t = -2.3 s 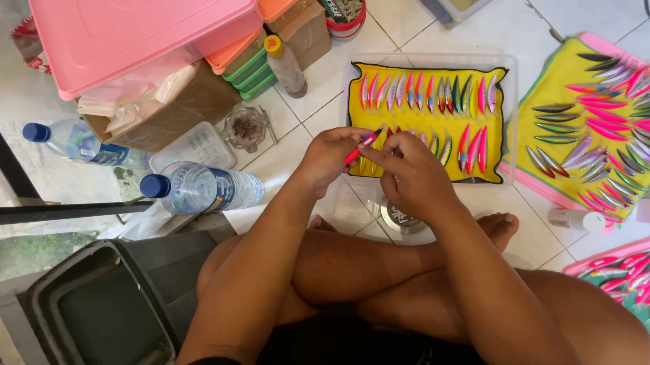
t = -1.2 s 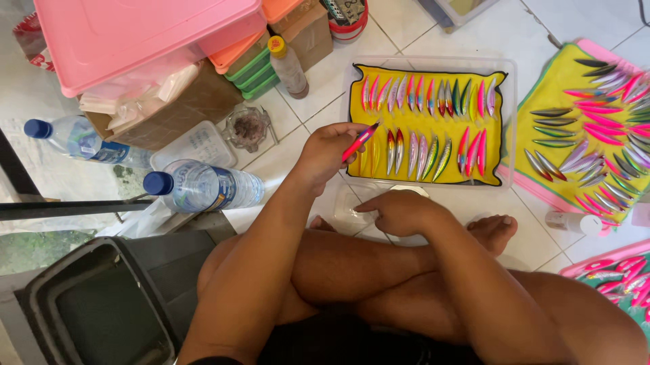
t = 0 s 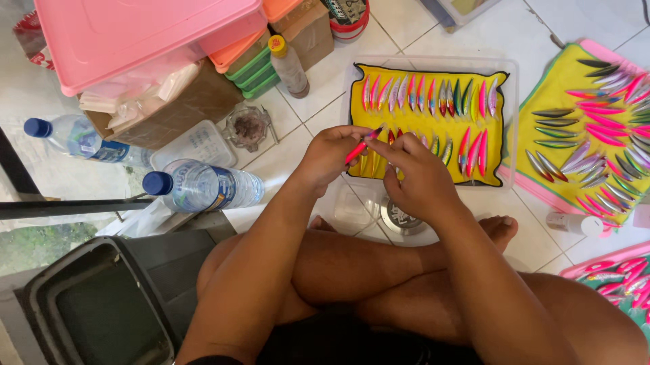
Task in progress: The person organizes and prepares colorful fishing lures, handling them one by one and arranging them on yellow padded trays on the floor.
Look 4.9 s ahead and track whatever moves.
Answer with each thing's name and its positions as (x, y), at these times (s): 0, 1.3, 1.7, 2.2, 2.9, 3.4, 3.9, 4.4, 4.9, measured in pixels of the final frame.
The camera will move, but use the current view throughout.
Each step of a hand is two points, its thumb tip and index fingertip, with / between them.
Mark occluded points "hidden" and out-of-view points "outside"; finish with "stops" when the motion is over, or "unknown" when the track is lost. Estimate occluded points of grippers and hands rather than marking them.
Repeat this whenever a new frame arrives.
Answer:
pink, blue and silver fishing lure: (363, 146) (396, 155) (385, 141) (385, 141) (385, 150) (422, 139) (450, 154) stops
pink, blue and silver fishing lure: (463, 150) (463, 150) (463, 150) (463, 150) (463, 150) (463, 150) (463, 150) (463, 150) (483, 125)
left hand: (355, 137)/(369, 132) (381, 156)/(385, 135) (377, 148)/(376, 132) (378, 148)/(378, 134) (383, 151)/(386, 141) (382, 149)/(375, 132) (385, 157)/(388, 149) stops
right hand: (391, 165)/(369, 142) (405, 147)/(412, 120) (467, 138)/(469, 127) (444, 156)/(449, 142) (414, 142)/(415, 123) (419, 153)/(431, 128) (449, 156)/(461, 152) (462, 166)/(476, 160) (481, 148)/(497, 139)

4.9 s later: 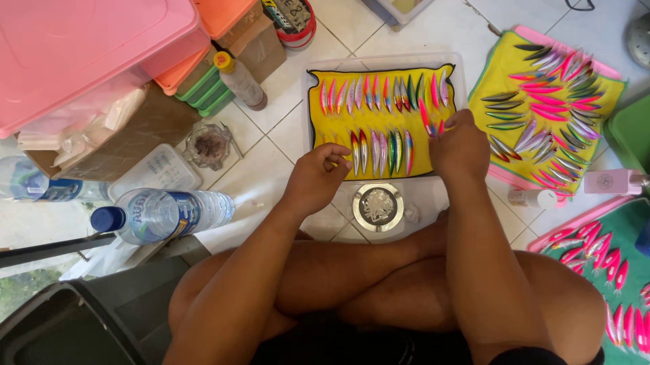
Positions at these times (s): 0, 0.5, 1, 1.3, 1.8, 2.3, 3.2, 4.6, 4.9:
pink, blue and silver fishing lure: (428, 121) (337, 174) (315, 140) (318, 145) (324, 146) (330, 151) stops
left hand: (347, 163)/(348, 154) (330, 167)/(328, 184) (306, 142)/(325, 140) (309, 145)/(331, 142) (310, 153)/(328, 144) (318, 157)/(333, 146) stops
right hand: (435, 141)/(448, 131) (349, 178)/(347, 166) (354, 220)/(331, 204) (352, 215)/(329, 206) (345, 217)/(321, 209) (361, 168)/(333, 147) stops

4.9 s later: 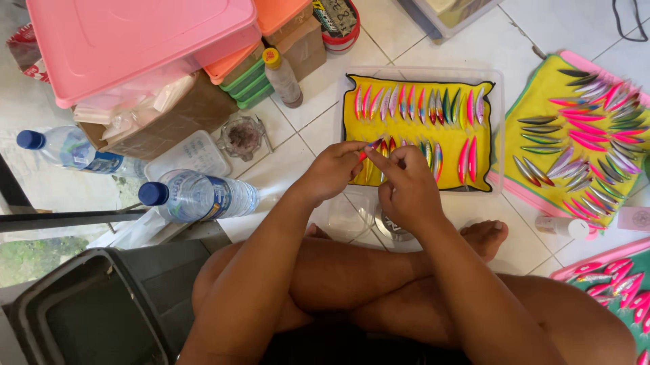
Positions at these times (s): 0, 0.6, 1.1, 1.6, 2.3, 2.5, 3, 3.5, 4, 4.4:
pink, blue and silver fishing lure: (369, 149) (373, 151) (382, 149) (455, 156) (448, 163) stops
bright pink fishing lure: (462, 161) (462, 161) (462, 161) (462, 161) (462, 161) (470, 153) (383, 170) (359, 131) (361, 135) (364, 148)
left hand: (350, 157)/(367, 148) (370, 160)/(374, 142) (379, 165)/(374, 141) (381, 173)/(380, 156) (380, 182)/(383, 166) (380, 184)/(383, 169) (369, 175)/(375, 168) (349, 137)/(347, 139) (350, 143)/(348, 142) (351, 157)/(354, 151)
right hand: (390, 175)/(368, 150) (390, 168)/(404, 133) (385, 168)/(407, 133) (455, 162)/(469, 152) (468, 178)/(486, 161) (477, 171)/(491, 161) (406, 176)/(407, 156) (381, 232)/(355, 204) (372, 224)/(354, 206) (388, 171)/(373, 146)

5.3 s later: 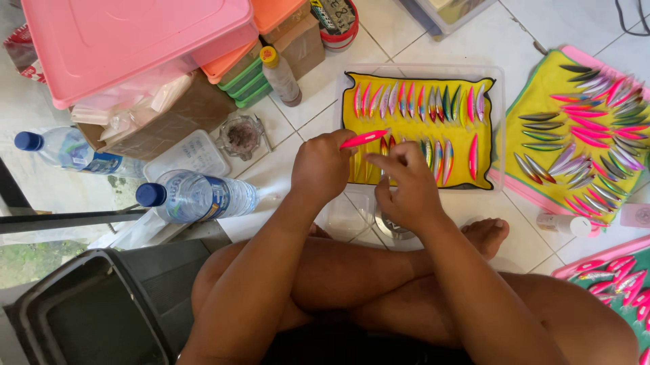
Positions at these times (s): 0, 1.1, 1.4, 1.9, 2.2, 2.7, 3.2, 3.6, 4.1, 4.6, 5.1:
bright pink fishing lure: (364, 139) (365, 139) (364, 137) (365, 137) (364, 137) (387, 146) (469, 148) (462, 160) stops
bright pink fishing lure: (473, 156) (473, 156) (473, 156) (473, 156) (473, 156) (473, 156) (473, 156) (473, 156) (476, 148) (407, 151) (342, 168)
left hand: (349, 149)/(354, 140) (353, 157)/(352, 148) (354, 156)/(352, 146) (353, 155)/(351, 145) (358, 155)/(355, 145) (383, 177)/(372, 151) (386, 180)/(382, 157) (385, 181)/(384, 166) (385, 184)/(386, 170) (379, 178)/(391, 148) (325, 172)/(326, 174)
right hand: (385, 178)/(366, 160) (394, 170)/(369, 138) (393, 170)/(366, 141) (393, 168)/(369, 137) (397, 165)/(387, 121) (382, 156)/(405, 133) (464, 160)/(485, 143) (475, 160)/(482, 149) (474, 167)/(486, 153) (421, 169)/(424, 146) (370, 219)/(352, 185)

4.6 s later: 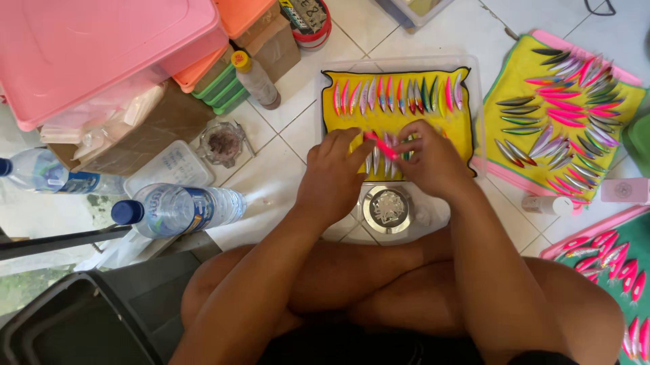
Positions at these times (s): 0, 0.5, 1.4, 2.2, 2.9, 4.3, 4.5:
bright pink fishing lure: (382, 146) (322, 168) (324, 136) (328, 140) (336, 141) stops
left hand: (362, 175)/(370, 144) (308, 173)/(309, 175) (318, 144)/(316, 140) (324, 149)/(320, 146) (329, 148)/(325, 145) stops
right hand: (402, 163)/(403, 139) (357, 217)/(336, 184) (365, 229)/(338, 215) (362, 173)/(340, 149) (360, 175)/(334, 147) (360, 174)/(335, 147) (364, 172)/(342, 138)

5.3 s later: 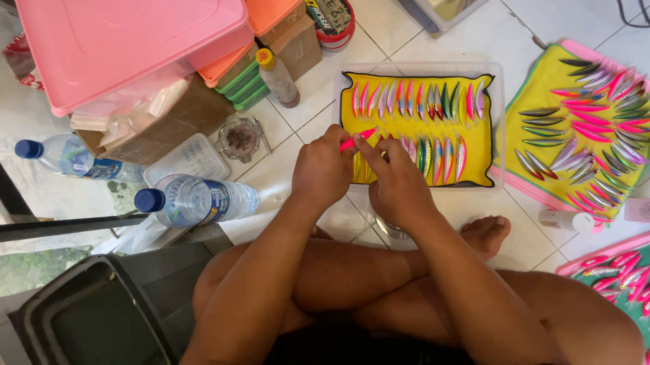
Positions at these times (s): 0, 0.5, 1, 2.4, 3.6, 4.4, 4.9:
bright pink fishing lure: (357, 140) (357, 140) (359, 140) (352, 135) (365, 147) (475, 148) (476, 152)
left hand: (354, 145)/(346, 145) (352, 149)/(347, 144) (354, 148)/(349, 145) (346, 145)/(341, 141) (368, 157)/(360, 146) (368, 159)/(362, 129) (321, 110)/(321, 90)
right hand: (379, 178)/(358, 139) (379, 176)/(359, 137) (377, 176)/(354, 139) (379, 162)/(365, 142) (361, 160)/(389, 128) (473, 159)/(490, 143) (485, 133)/(495, 111)

